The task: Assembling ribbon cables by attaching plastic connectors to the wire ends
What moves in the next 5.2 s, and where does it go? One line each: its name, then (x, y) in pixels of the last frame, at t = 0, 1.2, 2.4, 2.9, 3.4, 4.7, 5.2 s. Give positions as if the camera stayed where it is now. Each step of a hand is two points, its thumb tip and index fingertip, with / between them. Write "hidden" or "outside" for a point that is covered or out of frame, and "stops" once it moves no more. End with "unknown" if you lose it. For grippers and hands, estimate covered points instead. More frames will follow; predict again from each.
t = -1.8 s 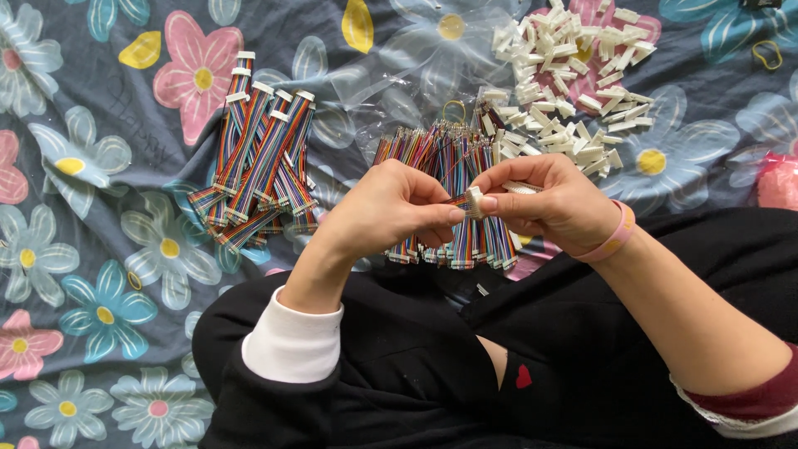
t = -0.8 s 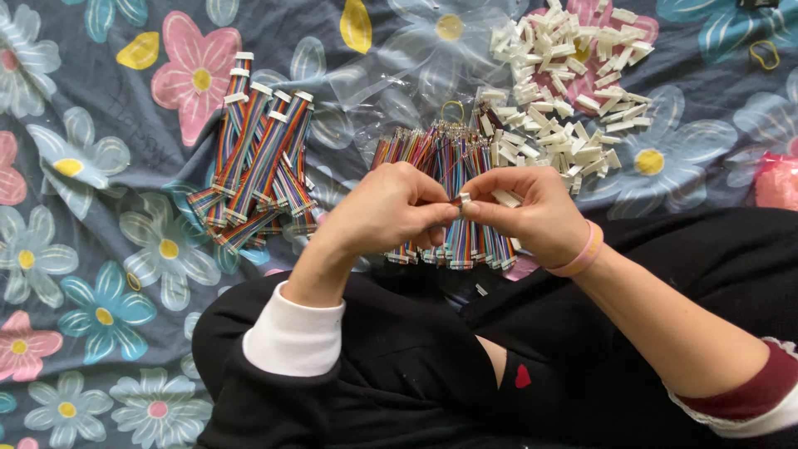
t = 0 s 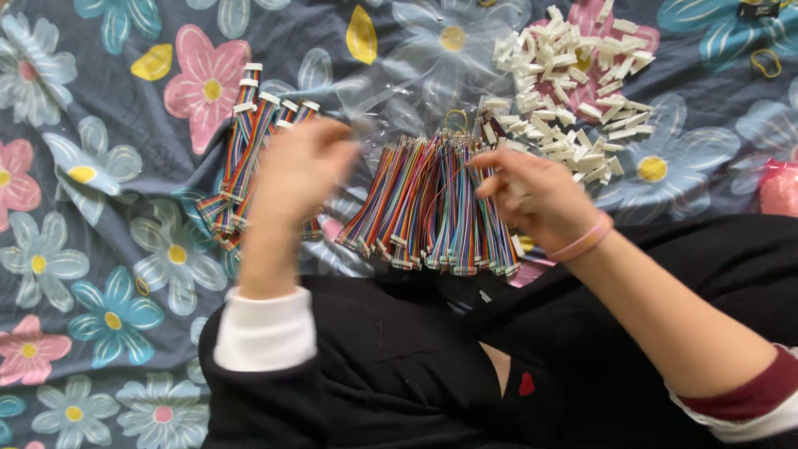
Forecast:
rainbow ribbon cable: hidden (460, 115) (438, 239) (439, 236) (435, 230) (468, 168) (483, 194)
left hand: (358, 146)/(351, 135) (473, 193)/(480, 200) (491, 198)/(490, 204) (491, 197)/(491, 200) (491, 185)/(493, 188) (479, 175)/(484, 184) (486, 205)/(492, 208)
right hand: (495, 159)/(472, 160) (467, 199)/(461, 200) (481, 170)/(464, 176) (478, 168)/(473, 167) (498, 152)/(490, 168) (510, 173)/(482, 144) (494, 180)/(471, 168)

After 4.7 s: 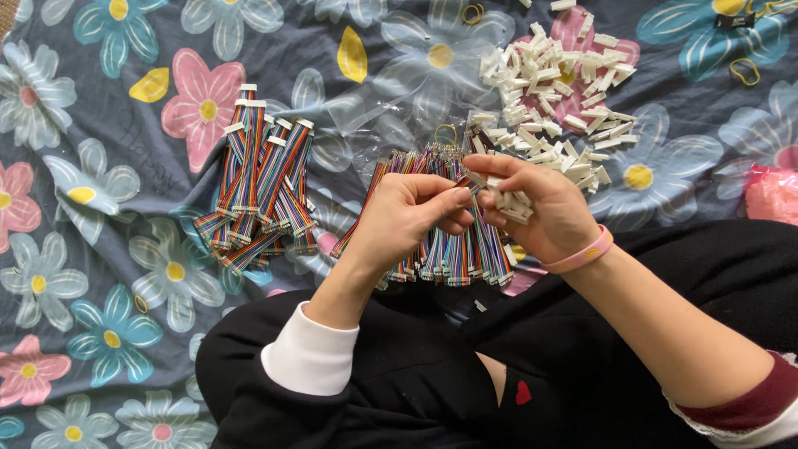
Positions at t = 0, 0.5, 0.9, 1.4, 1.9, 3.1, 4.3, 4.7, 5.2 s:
rainbow ribbon cable: (459, 186) (475, 211) (477, 214) (417, 250) (412, 251) stops
white plastic connector: hidden (474, 194) (475, 205) (481, 212) (479, 220) (474, 223) (475, 221) (473, 226) (471, 229)
handful of white plastic connectors: (512, 203) (509, 215) (523, 228) (530, 223) (529, 228) (527, 231) (526, 231) (522, 234) (512, 215)
left hand: (469, 192)/(475, 200) (476, 222)/(483, 224) (477, 227)/(486, 228) (457, 243)/(462, 245) (459, 241)/(461, 246) (455, 241)/(456, 248) (452, 241)/(457, 248) (453, 245)/(456, 254) (453, 248)/(456, 256)
right hand: (500, 189)/(472, 162) (485, 196)/(463, 185) (487, 217)/(470, 215) (488, 210)/(472, 209) (491, 222)/(476, 214) (484, 224)/(468, 216) (482, 222)/(469, 215) (479, 227)/(466, 218) (477, 231)/(465, 222)

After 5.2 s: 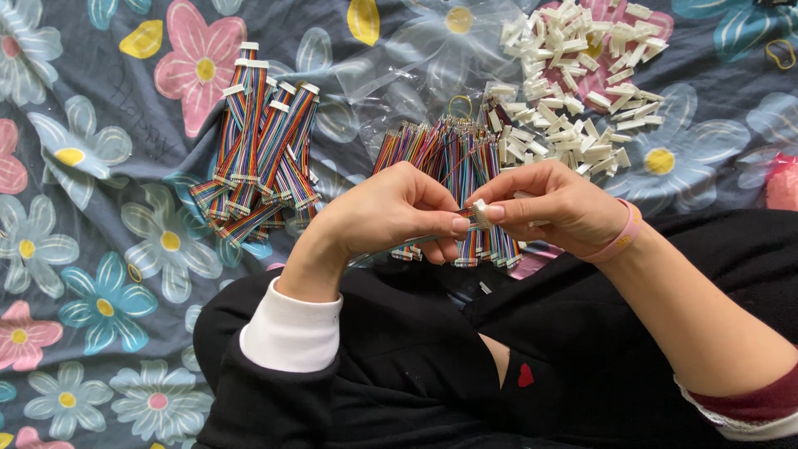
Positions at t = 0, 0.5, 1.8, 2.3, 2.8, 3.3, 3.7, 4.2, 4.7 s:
rainbow ribbon cable: (418, 239) (458, 211) (456, 207) (452, 194) (459, 186) (235, 134) stops
rainbow ribbon cable: hidden hidden hidden hidden hidden hidden hidden (415, 178) (424, 156)
white plastic connector: (481, 212) (477, 209) (466, 203) (476, 189) (475, 180) (255, 72) stops
handful of white plastic connectors: (529, 200) (527, 195) (518, 201) (520, 198) (521, 195) (523, 192) (508, 204) (460, 256) (484, 227)
left hand: (466, 232)/(468, 241) (462, 226)/(463, 236) (459, 215)/(455, 239) (462, 200)/(451, 214) (466, 191)/(465, 200) (405, 188)/(383, 179) (370, 184)/(358, 174) (428, 160)/(426, 168) (451, 187)/(432, 219)
right hand: (490, 215)/(477, 205) (482, 210)/(474, 201) (468, 206)/(464, 197) (476, 191)/(474, 185) (475, 181)/(471, 176) (496, 154)/(489, 165) (478, 171)/(468, 185) (424, 223)/(415, 249) (452, 197)/(456, 212)

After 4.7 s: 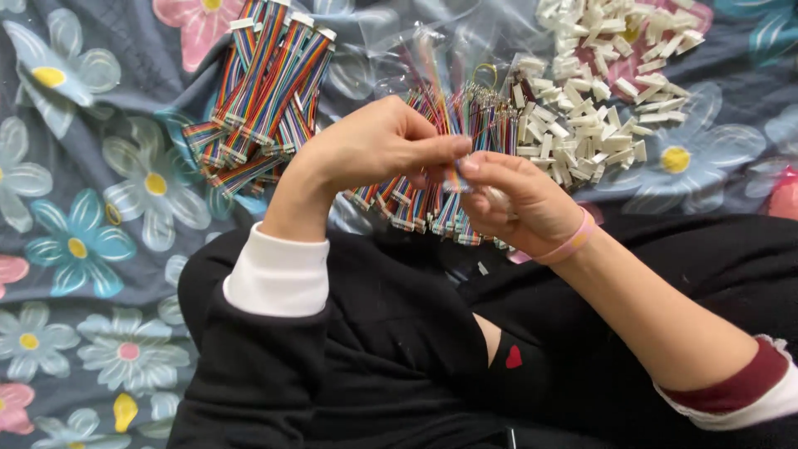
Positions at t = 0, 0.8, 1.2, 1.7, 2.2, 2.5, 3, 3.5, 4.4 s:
rainbow ribbon cable: (443, 115) (467, 66) (453, 72) (469, 67) (469, 74) (455, 95) (447, 91) (440, 111) (442, 201)
left hand: (470, 149)/(444, 183) (494, 114)/(497, 107) (508, 133)/(503, 136) (498, 107)/(501, 113) (499, 105)/(505, 105) (457, 57)/(470, 55) (441, 39)/(453, 37) (442, 48)/(456, 36) (496, 167)/(498, 168)
right hand: (465, 164)/(468, 179) (484, 154)/(481, 155) (479, 160)/(481, 161) (486, 140)/(486, 143) (482, 148)/(498, 157) (471, 162)/(493, 170) (478, 167)/(493, 176) (455, 198)/(465, 217) (508, 118)/(490, 131)

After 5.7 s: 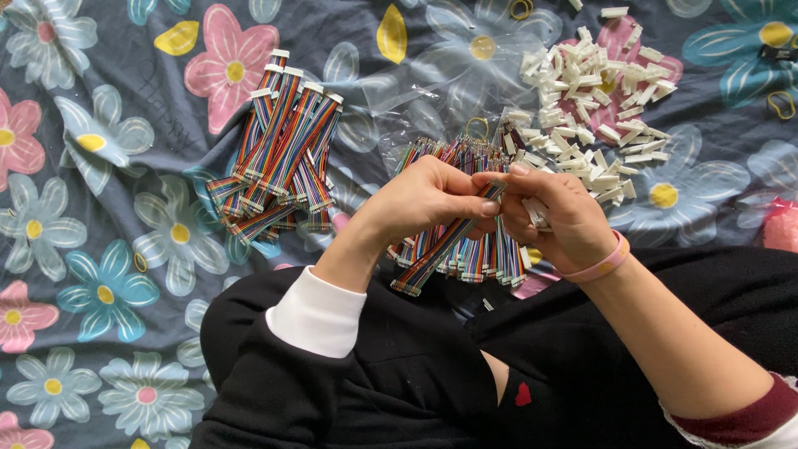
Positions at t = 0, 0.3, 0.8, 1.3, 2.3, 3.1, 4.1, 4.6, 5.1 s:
rainbow ribbon cable: (444, 242) (445, 243) (447, 251) (444, 246) (443, 238) (449, 233) (487, 182) (495, 201) (494, 204)
handful of white plastic connectors: (536, 212) (542, 214) (537, 215) (531, 217) hidden (535, 214) (506, 208) (520, 219) (516, 227)
left hand: (494, 211)/(497, 210) (495, 210)/(495, 209) (504, 218)/(504, 217) (499, 209)/(502, 213) (504, 191)/(511, 200) (507, 193)/(514, 206) (486, 190)/(494, 199) (492, 215)/(500, 212) (491, 216)/(500, 216)
right hand: (514, 164)/(488, 189) (519, 169)/(506, 198) (506, 176)/(494, 183) (506, 167)/(482, 181) (514, 163)/(498, 167) (519, 157)/(497, 185) (503, 197)/(488, 174) (505, 188)/(490, 178) (497, 201)/(478, 179)

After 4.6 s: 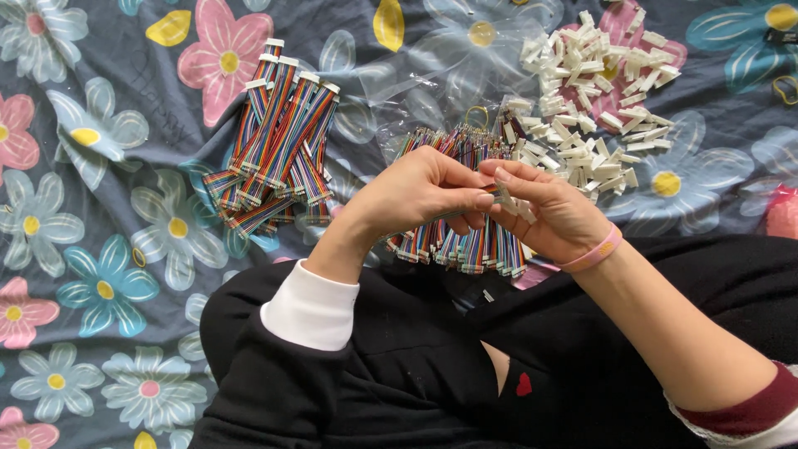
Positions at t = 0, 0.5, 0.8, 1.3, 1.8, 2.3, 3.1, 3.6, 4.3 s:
rainbow ribbon cable: (491, 190) (491, 192) (487, 181) (418, 223) (418, 224) (417, 224) (433, 227) (443, 216) (463, 196)
white plastic connector: hidden (498, 185) (500, 188) (492, 198) (492, 198) (489, 201) (478, 201) (482, 199) (483, 193)
handful of white plastic connectors: (517, 208) (513, 216) (524, 216) (537, 217) (537, 217) (540, 218) (526, 200) (529, 198) hidden
left hand: (489, 204)/(497, 201) (488, 205)/(497, 205) (487, 194)/(497, 195) (479, 216)/(480, 221) (477, 215)/(477, 221) (474, 218)/(472, 223) (470, 218)/(470, 226) (459, 205)/(462, 226) (466, 203)/(461, 218)
right hand: (502, 176)/(487, 166) (494, 189)/(475, 168) (496, 193)/(479, 171) (503, 202)/(488, 189) (504, 202)/(487, 188) (501, 204)/(490, 190) (480, 206)/(477, 199) (483, 201)/(482, 195) (482, 196)/(480, 190)

